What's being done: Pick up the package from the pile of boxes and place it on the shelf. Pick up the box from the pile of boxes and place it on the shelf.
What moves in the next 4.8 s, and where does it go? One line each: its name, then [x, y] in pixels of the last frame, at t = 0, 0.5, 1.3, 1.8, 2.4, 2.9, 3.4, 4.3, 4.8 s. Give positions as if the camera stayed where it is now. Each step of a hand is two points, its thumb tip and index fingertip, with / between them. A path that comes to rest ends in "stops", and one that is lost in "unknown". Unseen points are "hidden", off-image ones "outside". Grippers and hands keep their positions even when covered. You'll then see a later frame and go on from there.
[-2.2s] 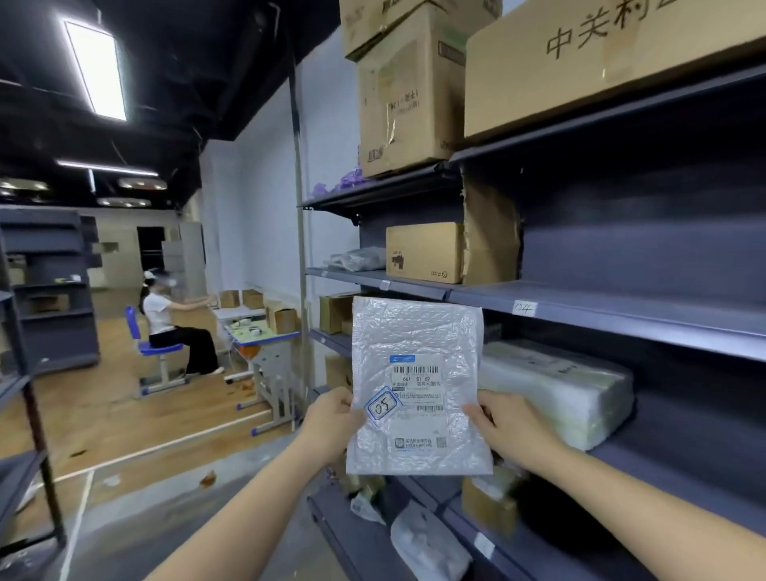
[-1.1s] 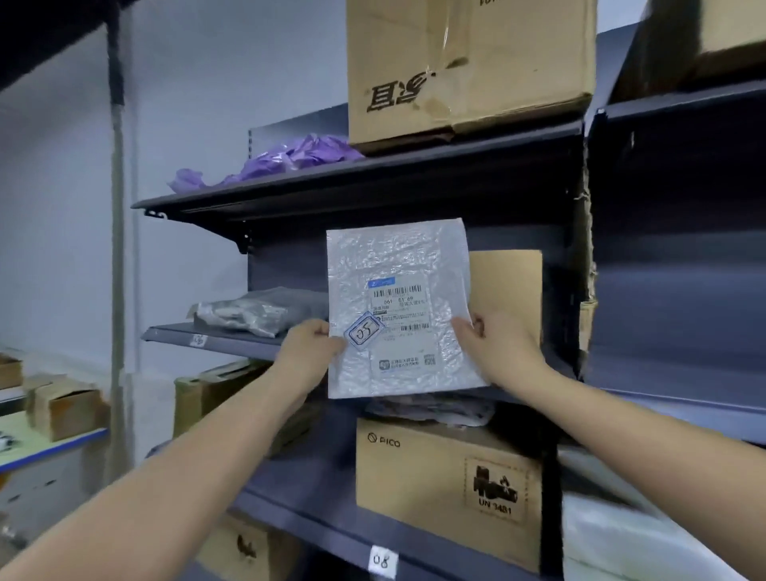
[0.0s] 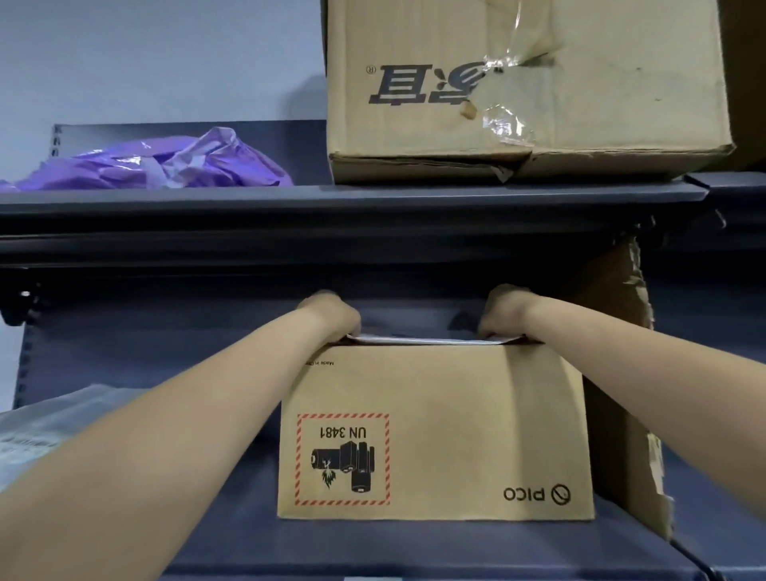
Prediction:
white bubble mailer labeled 05: [425, 340] [428, 342] [397, 362] hidden hidden hidden hidden hidden hidden
left hand: [346, 334]/[341, 330] [355, 338]/[345, 336] [572, 416]/[585, 437] unknown
right hand: [481, 336]/[494, 332] [477, 330]/[488, 335] [682, 444]/[664, 406] unknown

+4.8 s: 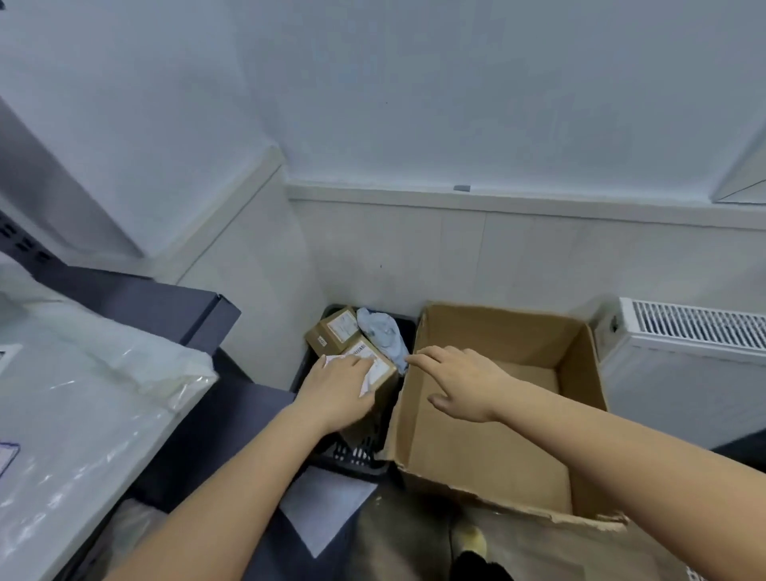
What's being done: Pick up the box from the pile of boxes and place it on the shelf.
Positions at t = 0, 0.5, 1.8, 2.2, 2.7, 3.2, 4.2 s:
small white box labeled 04: [357, 371] [346, 385] [355, 375] [370, 319] [323, 294] [255, 359] [244, 311]
left hand: [372, 384]/[373, 351] [345, 356]/[335, 338] [345, 329]/[335, 343] [355, 277]/[343, 293] [306, 254]/[295, 271] [244, 384]/[215, 389] [212, 310]/[206, 316]
right hand: [425, 387]/[401, 348] [400, 354]/[384, 331] [376, 327]/[377, 331] [394, 268]/[391, 263] [369, 241]/[354, 242] [314, 330]/[295, 328] [274, 287]/[272, 270]

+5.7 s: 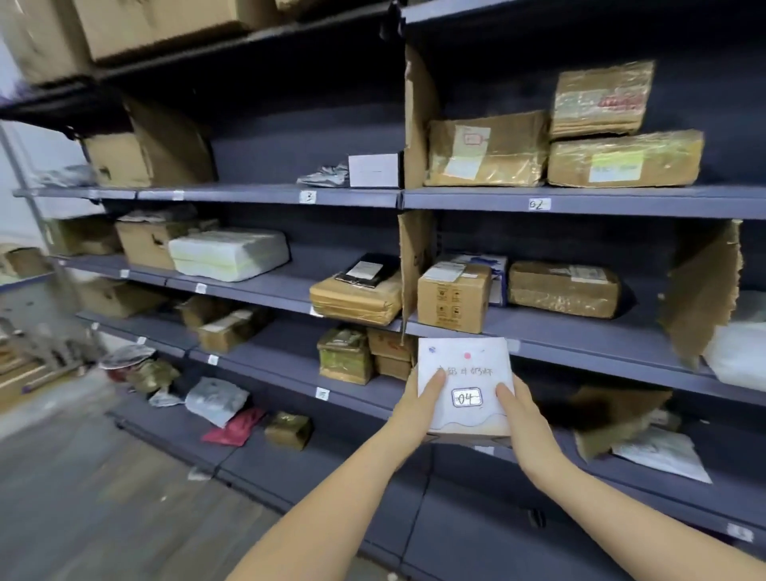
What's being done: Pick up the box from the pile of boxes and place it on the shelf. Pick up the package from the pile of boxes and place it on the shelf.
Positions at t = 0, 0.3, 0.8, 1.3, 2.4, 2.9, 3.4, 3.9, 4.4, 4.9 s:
small white box labeled 04: [466, 389] [361, 346] [254, 309] [166, 234] [198, 171] [204, 170] [188, 166] [158, 168] hidden hidden
left hand: [445, 370]/[439, 365] [348, 328]/[344, 328] [237, 295]/[239, 296] [146, 218]/[157, 223] [191, 155]/[201, 167] [198, 155]/[207, 166] [187, 155]/[189, 164] [183, 151]/[193, 147] [220, 200]/[237, 191] [273, 318]/[301, 306]
right hand: [499, 384]/[498, 364] [379, 338]/[382, 324] [263, 297]/[267, 286] [178, 227]/[179, 220] [208, 157]/[211, 171] [210, 156]/[219, 176] [198, 152]/[212, 169] [178, 153]/[193, 142] [215, 209]/[231, 184] [260, 333]/[290, 296]

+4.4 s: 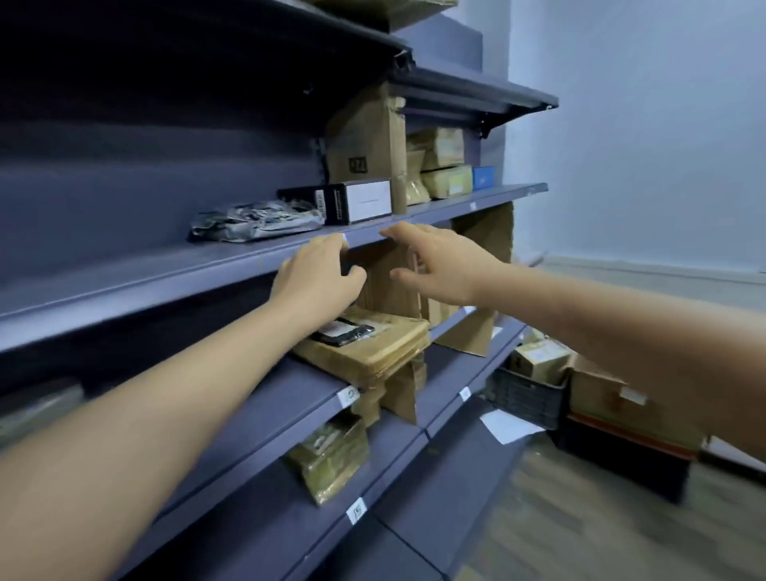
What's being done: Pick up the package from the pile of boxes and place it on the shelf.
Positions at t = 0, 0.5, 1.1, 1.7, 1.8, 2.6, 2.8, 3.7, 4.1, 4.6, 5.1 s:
gray plastic mailer bag labeled 04: hidden hidden [565, 340] [565, 340] [565, 340] [565, 340] [565, 340] [566, 339] [565, 328] [582, 292] [588, 270]
left hand: [356, 261]/[346, 242] [581, 316]/[573, 296] [601, 324]/[600, 311] [603, 305]/[600, 300] [605, 303]/[601, 299] [585, 306]/[580, 307] [579, 311]/[575, 311] [567, 335]/[550, 336] [552, 324]/[552, 324] [559, 287]/[563, 287] [563, 261]/[560, 263]
right hand: [391, 270]/[382, 227] [607, 323]/[590, 283] [632, 331]/[622, 305] [629, 313]/[620, 298] [628, 310]/[619, 296] [600, 307]/[596, 300] [594, 312]/[591, 306] [568, 339]/[571, 338] [577, 334]/[576, 335] [591, 281]/[595, 294] [600, 272]/[598, 272]

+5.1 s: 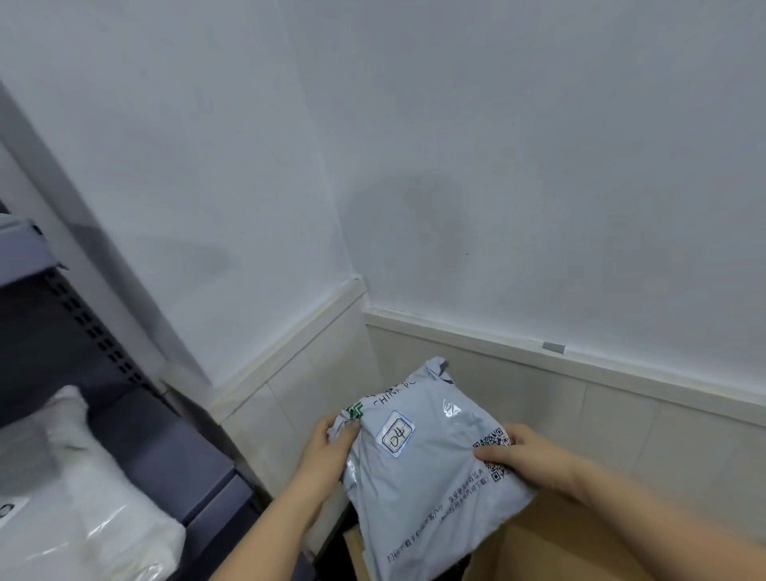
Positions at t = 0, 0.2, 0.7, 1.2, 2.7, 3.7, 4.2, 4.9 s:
gray plastic mailer bag labeled 04: [429, 473] [425, 484] outside outside hidden hidden hidden hidden
left hand: [357, 425]/[354, 425] [369, 473]/[350, 467] outside unknown
right hand: [474, 455]/[469, 449] [475, 467]/[473, 454] outside outside unknown

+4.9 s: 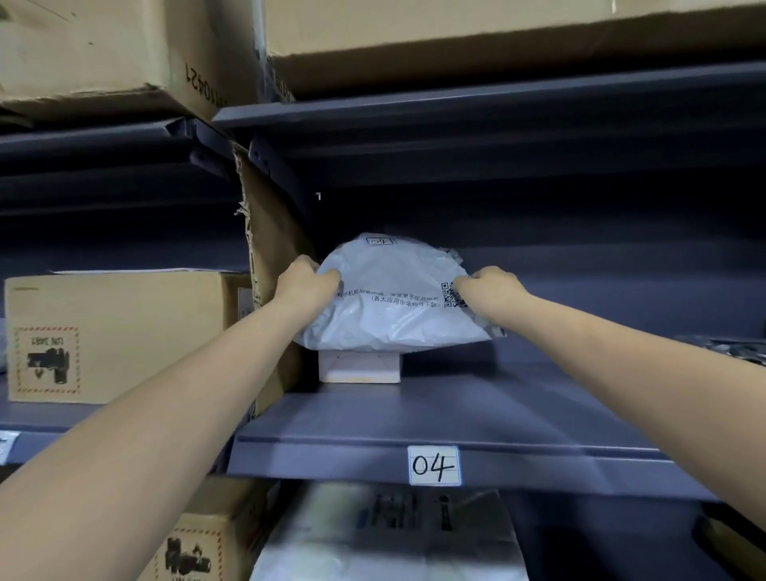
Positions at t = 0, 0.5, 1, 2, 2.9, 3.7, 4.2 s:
gray plastic mailer bag labeled 04: [393, 297] [474, 349] [451, 363] [505, 387] hidden hidden hidden
left hand: [336, 274]/[325, 275] [414, 321]/[406, 331] [401, 355]/[386, 355] [533, 344]/[521, 350] unknown
right hand: [465, 283]/[471, 301] [536, 338]/[546, 346] [511, 354]/[518, 360] [639, 353]/[626, 322] unknown

